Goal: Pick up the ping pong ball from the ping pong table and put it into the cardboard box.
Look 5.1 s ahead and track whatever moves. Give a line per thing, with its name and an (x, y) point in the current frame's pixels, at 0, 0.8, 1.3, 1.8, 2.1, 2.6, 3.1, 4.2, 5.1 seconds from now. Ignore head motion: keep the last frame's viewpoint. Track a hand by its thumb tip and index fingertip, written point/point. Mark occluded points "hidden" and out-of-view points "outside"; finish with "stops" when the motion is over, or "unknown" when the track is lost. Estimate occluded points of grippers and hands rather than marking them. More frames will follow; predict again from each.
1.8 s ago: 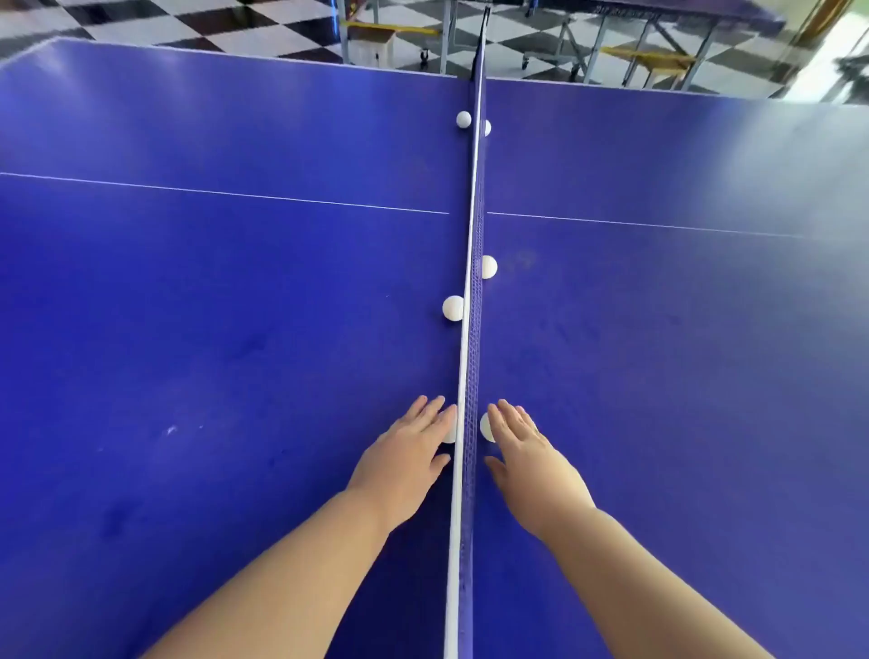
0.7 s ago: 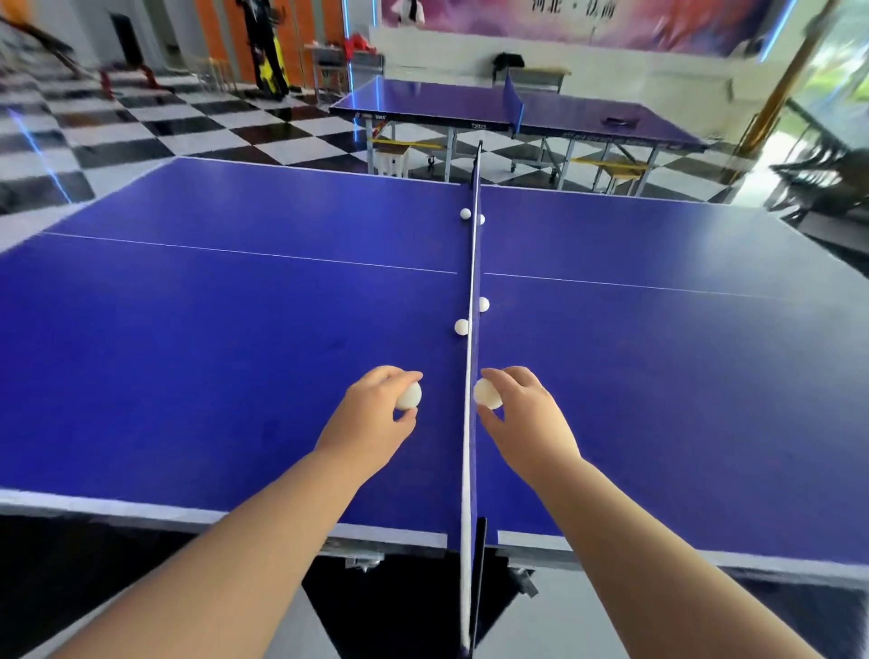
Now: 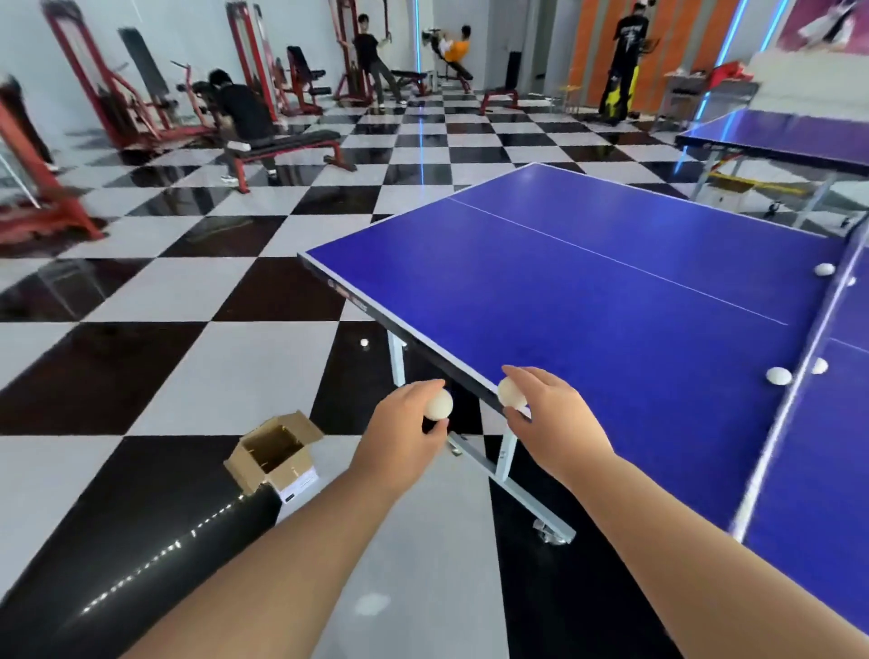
white ping pong ball: (439, 404) (171, 383) (224, 391) (252, 434) (258, 424) (258, 424) hidden hidden hidden
white ping pong ball: (512, 393) (232, 363) (257, 380) (270, 428) (268, 420) (268, 420) hidden hidden hidden
left hand: (444, 422)/(441, 384) (190, 401)/(186, 382) (238, 409)/(232, 401) (262, 448)/(259, 442) (263, 445)/(256, 437) (254, 404)/(246, 391) (279, 262)/(272, 234) (610, 376)/(620, 280) (770, 363)/(773, 317)
right hand: (510, 403)/(506, 363) (242, 376)/(236, 356) (261, 400)/(261, 385) (279, 444)/(276, 435) (279, 440)/(279, 431) (270, 394)/(275, 386) (295, 270)/(317, 248) (754, 465)/outside (854, 385)/outside

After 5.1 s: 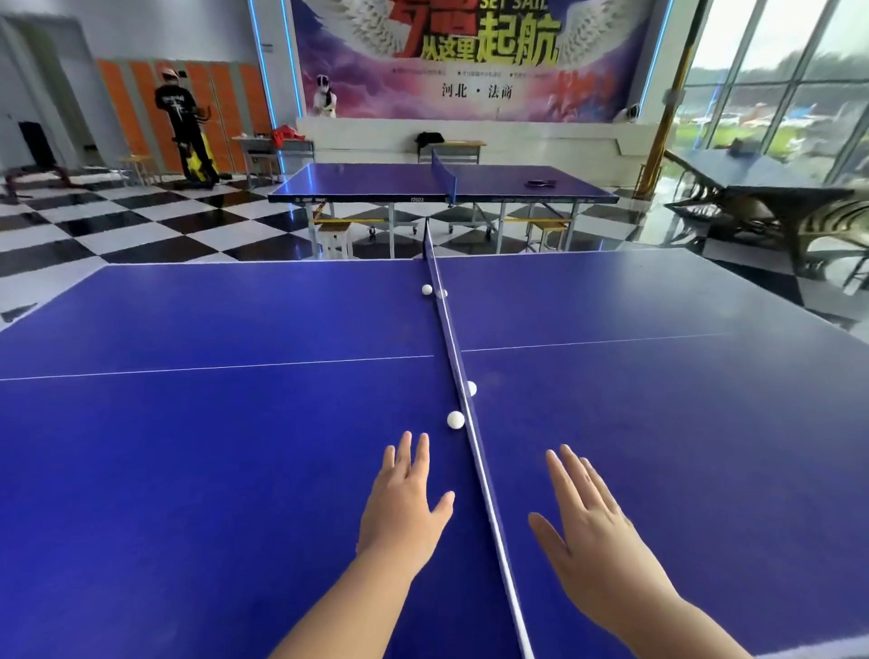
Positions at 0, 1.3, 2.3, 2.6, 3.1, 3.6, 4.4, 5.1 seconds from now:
white ping pong ball: (455, 420) (441, 419) (492, 404) (473, 380) (464, 375) (465, 383) hidden hidden
white ping pong ball: (470, 389) (470, 389) (470, 389) (470, 389) (467, 390) (495, 384) hidden hidden
left hand: (450, 485)/(423, 428) (444, 423)/(440, 405) (501, 405)/(488, 377) (483, 384)/(472, 363) (475, 381)/(466, 362) (477, 390)/(465, 367) unknown
right hand: (532, 510)/(552, 444) (505, 434)/(518, 401) (522, 403)/(524, 369) (498, 391)/(498, 369) (469, 397)/(466, 390) (493, 388)/(493, 378) unknown

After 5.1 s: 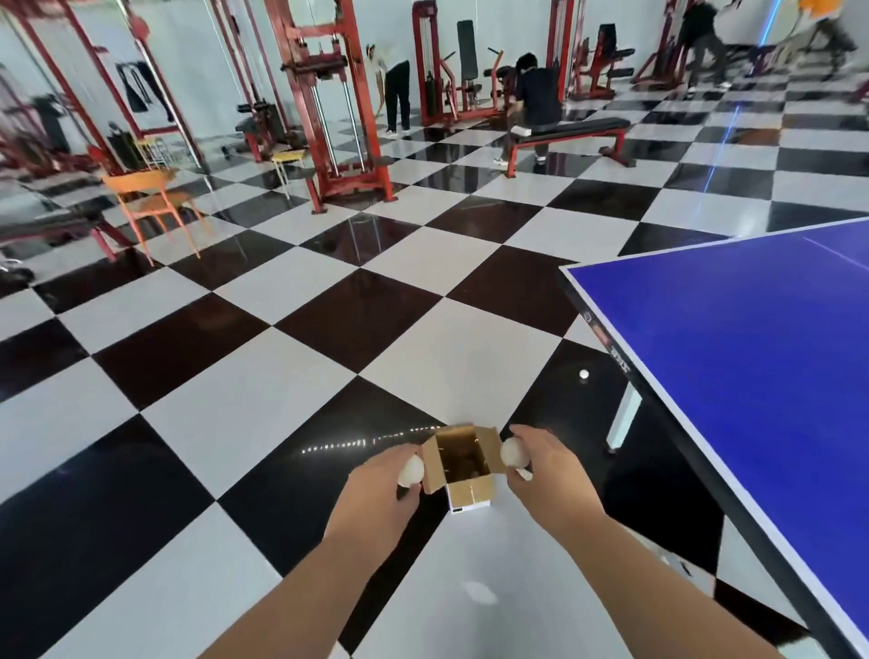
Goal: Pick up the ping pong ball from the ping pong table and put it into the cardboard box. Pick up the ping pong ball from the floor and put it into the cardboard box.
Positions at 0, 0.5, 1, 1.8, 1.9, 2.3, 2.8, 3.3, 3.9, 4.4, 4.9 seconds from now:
white ping pong ball: (409, 470) (430, 386) (438, 416) (455, 445) (455, 437) (455, 437) hidden hidden hidden hidden hidden
white ping pong ball: (515, 452) (478, 378) (470, 405) (455, 458) (455, 458) (455, 458) hidden hidden hidden hidden hidden
left hand: (421, 486)/(425, 452) (434, 391)/(435, 372) (440, 420)/(441, 409) (459, 454)/(451, 439) (458, 452)/(451, 436) (444, 368)/(432, 351) (383, 195)/(367, 163) (324, 150)/(309, 111) (400, 152)/(399, 123) (469, 155)/(478, 130) (533, 162)/(550, 137)
right hand: (504, 473)/(506, 431) (474, 388)/(471, 363) (466, 406)/(465, 395) (469, 452)/(470, 442) (471, 447)/(472, 438) (463, 365)/(470, 353) (394, 183)/(415, 152) (335, 139)/(358, 108) (416, 144)/(438, 126) (480, 155)/(502, 142) (544, 163)/(566, 154)

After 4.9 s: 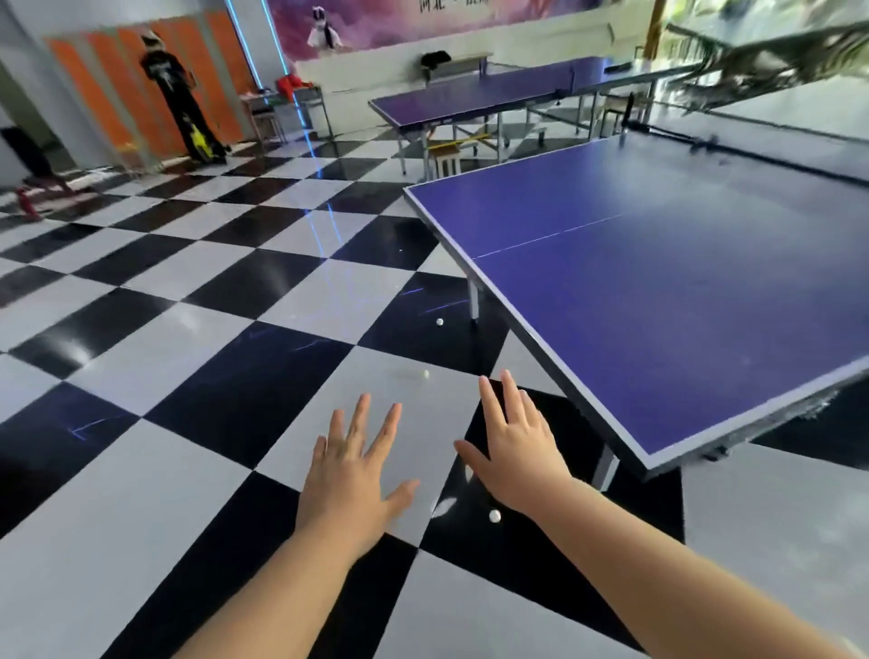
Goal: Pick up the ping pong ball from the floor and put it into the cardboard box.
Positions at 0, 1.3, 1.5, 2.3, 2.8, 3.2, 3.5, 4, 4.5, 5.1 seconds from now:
white ping pong ball: (511, 462) (511, 462) (511, 462) (511, 462) (510, 468) (497, 485) (487, 472) (467, 421) (525, 494) (819, 594)
white ping pong ball: (494, 516) (494, 516) (494, 516) (494, 516) (493, 517) (495, 505) (484, 501) (465, 460) (524, 592) outside
left hand: (415, 474)/(387, 402) (434, 398)/(451, 366) (434, 424)/(454, 397) (487, 459)/(505, 451) (510, 470)/(518, 470) (495, 485)/(506, 488) (484, 475)/(497, 478) (458, 427)/(483, 429) (514, 509)/(552, 510) (821, 619)/(865, 606)
right hand: (458, 438)/(487, 375) (456, 408)/(494, 404) (457, 430)/(491, 432) (482, 494)/(509, 502) (490, 514)/(496, 515) (492, 502)/(504, 504) (483, 494)/(496, 502) (465, 454)/(491, 463) (518, 577)/(563, 590) outside

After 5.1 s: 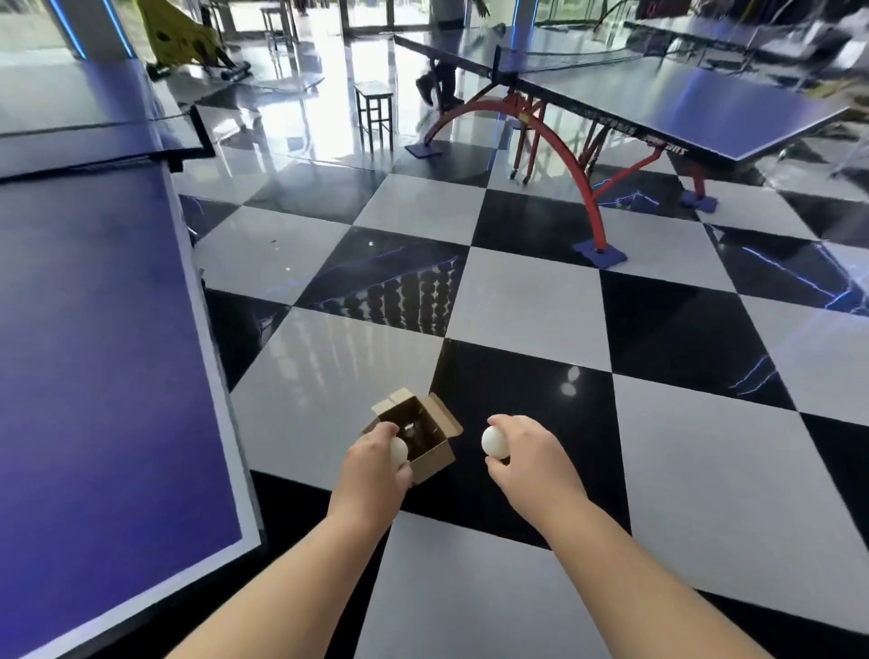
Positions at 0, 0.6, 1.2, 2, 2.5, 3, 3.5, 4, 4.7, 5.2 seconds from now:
white ping pong ball: (394, 452) (408, 376) (399, 417) hidden hidden hidden hidden hidden hidden hidden
white ping pong ball: (496, 442) (453, 366) (425, 418) (410, 420) hidden hidden hidden hidden hidden hidden
left hand: (410, 460)/(400, 428) (415, 398)/(407, 383) (407, 431)/(400, 423) (411, 430)/(398, 409) (398, 367)/(375, 339) outside unknown
right hand: (488, 454)/(486, 428) (453, 377)/(444, 362) (423, 426)/(419, 414) (418, 424)/(416, 406) (400, 354)/(392, 326) outside unknown

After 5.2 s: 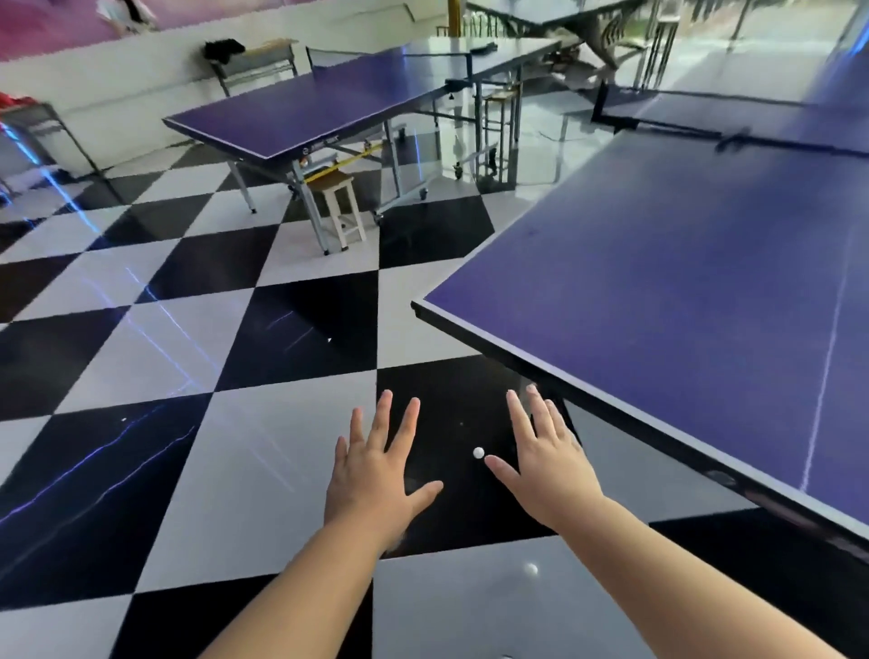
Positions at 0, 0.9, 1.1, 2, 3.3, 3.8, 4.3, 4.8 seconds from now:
left hand: (441, 476)/(406, 399) (446, 450)/(463, 411) (452, 468)/(466, 439) (475, 464)/(484, 454) unknown
right hand: (487, 449)/(516, 386) (484, 499)/(525, 501) (489, 529)/(527, 536) (520, 575)/(530, 564) unknown

